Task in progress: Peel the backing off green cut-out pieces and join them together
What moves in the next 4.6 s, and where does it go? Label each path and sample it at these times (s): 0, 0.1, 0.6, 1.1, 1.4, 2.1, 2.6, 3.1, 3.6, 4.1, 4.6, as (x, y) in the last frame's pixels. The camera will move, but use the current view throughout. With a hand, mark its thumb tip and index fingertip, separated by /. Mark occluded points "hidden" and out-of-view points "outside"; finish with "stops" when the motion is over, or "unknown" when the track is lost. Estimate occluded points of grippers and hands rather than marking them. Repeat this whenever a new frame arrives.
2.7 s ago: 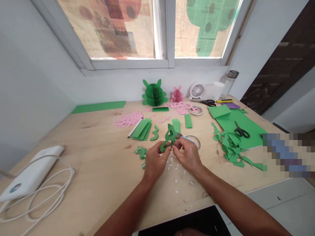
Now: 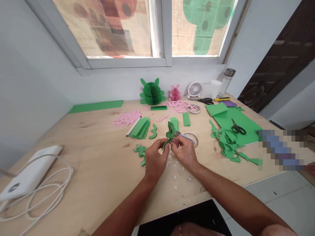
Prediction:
green wavy paper cut-out: (170, 134) (170, 133) (163, 133) (167, 134) (173, 135) (168, 142) (170, 145) (172, 149) (172, 154) stops
left hand: (168, 145)/(169, 143) (168, 145)/(169, 142) (167, 142)/(166, 139) (170, 145)/(170, 143) (172, 145)/(173, 141) (168, 141)/(166, 141) (171, 144)/(169, 145) (174, 147)/(172, 146) (169, 142)/(168, 142) (166, 141)/(166, 143) (168, 144)/(170, 143)
right hand: (173, 145)/(172, 147) (173, 145)/(173, 146) (178, 140)/(176, 139) (175, 138)/(172, 133) (177, 136)/(177, 136) (172, 140)/(170, 142) (170, 143)/(173, 143) (172, 140)/(173, 141) (169, 145)/(170, 146) (168, 146)/(170, 147) (170, 144)/(171, 146)

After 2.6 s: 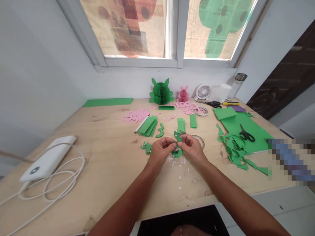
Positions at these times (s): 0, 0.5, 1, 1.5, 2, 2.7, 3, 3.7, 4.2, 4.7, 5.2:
green wavy paper cut-out: (177, 145) (179, 150) (179, 154) (179, 155) (179, 154) (179, 155) (180, 155) (180, 157) stops
left hand: (179, 144)/(177, 145) (181, 148)/(179, 147) (176, 142)/(175, 142) (174, 141)/(173, 143) (175, 144)/(177, 143) (173, 144)/(175, 145) (174, 143)/(176, 144) (173, 145)/(175, 147) (174, 141)/(173, 139) stops
right hand: (178, 143)/(180, 143) (179, 141)/(180, 142) (176, 145)/(177, 147) (175, 146)/(177, 148) (177, 144)/(177, 146) (178, 146)/(177, 148) (177, 144)/(178, 147) (177, 147)/(177, 149) (176, 146)/(177, 148) (175, 148)/(176, 150) (175, 147)/(176, 148)

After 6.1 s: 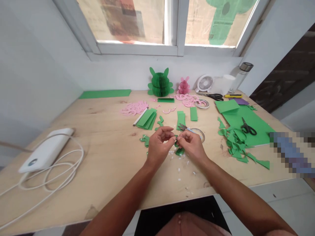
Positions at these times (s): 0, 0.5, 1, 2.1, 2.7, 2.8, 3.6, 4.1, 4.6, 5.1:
green wavy paper cut-out: (179, 147) (178, 147) (177, 145) (177, 143) (176, 140) (177, 141) (178, 141) (179, 140) (177, 135) (173, 132)
left hand: (176, 138)/(173, 131) (176, 138)/(173, 132) (176, 138)/(172, 131) (174, 135)/(169, 128) (169, 132)/(165, 126) (170, 132)/(165, 126) (177, 137)/(174, 140) (174, 135)/(175, 135) (177, 136)/(177, 137) (176, 135)/(173, 135)
right hand: (177, 138)/(179, 142) (178, 138)/(180, 141) (179, 139)/(179, 141) (178, 140)/(176, 140) (184, 134)/(183, 136) (184, 134)/(183, 134) (180, 137)/(179, 138) (180, 135)/(181, 136) (181, 133)/(180, 131) (178, 138)/(179, 137)

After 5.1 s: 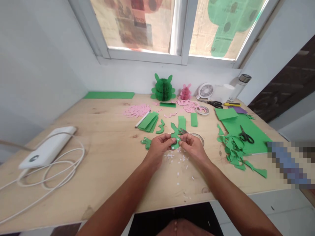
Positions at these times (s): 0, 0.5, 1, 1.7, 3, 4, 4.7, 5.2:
left hand: (178, 139)/(174, 139) (178, 140)/(174, 143) (177, 141)/(178, 143) (178, 142)/(178, 143) (177, 142)/(177, 143) (178, 141)/(175, 145) stops

